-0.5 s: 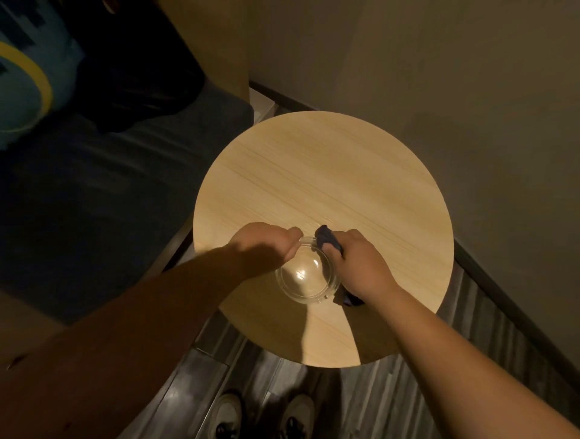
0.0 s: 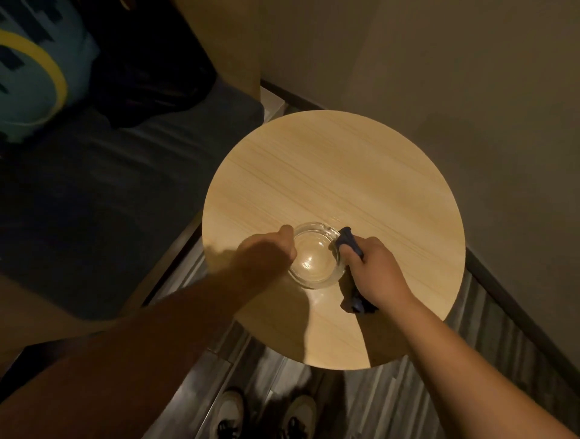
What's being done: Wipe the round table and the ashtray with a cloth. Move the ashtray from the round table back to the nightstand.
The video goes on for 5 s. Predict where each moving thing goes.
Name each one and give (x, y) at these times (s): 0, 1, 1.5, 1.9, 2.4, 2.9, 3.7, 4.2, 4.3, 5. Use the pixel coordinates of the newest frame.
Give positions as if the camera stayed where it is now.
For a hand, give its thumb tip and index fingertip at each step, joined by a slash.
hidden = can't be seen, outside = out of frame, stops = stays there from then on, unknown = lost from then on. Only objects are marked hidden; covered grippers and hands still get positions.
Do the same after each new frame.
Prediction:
clear glass ashtray: (314, 255) (314, 268) (314, 255) (319, 270) (320, 266) (319, 267) (317, 267) (318, 261) (319, 255) hidden
dark blue cloth: (353, 264) (338, 250) (353, 263) (339, 247) (394, 229) (413, 266) (409, 272) (409, 272) (409, 272) hidden
left hand: (278, 244)/(275, 250) (291, 253)/(281, 250) (277, 247)/(272, 254) (298, 248)/(292, 241) (294, 243)/(288, 238) (295, 244)/(283, 251) (302, 296)/(302, 230) (309, 296)/(303, 219) (308, 295)/(300, 207) unknown
right hand: (343, 245)/(347, 260) (334, 243)/(336, 242) (338, 243)/(342, 258) (329, 239)/(331, 248) (400, 244)/(399, 219) (351, 294)/(379, 253) (315, 299)/(351, 257) (311, 296)/(354, 242) (312, 294)/(358, 231) unknown

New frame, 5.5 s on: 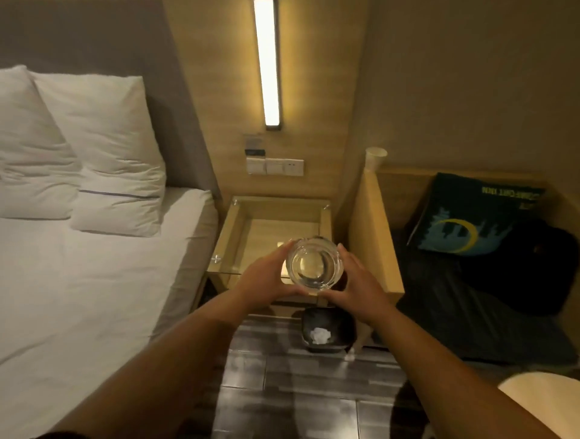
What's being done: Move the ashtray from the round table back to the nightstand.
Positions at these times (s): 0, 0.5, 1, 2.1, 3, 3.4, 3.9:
clear glass ashtray: (314, 263) (221, 229) (220, 192) (238, 195) stops
left hand: (310, 292)/(298, 236) (218, 251)/(209, 207) (219, 207)/(209, 178) (236, 203)/(232, 186) (236, 205)/(233, 189) (236, 205)/(232, 189) (234, 205)/(227, 187)
right hand: (313, 292)/(335, 240) (223, 252)/(241, 207) (222, 208)/(235, 176) (239, 206)/(248, 188) stops

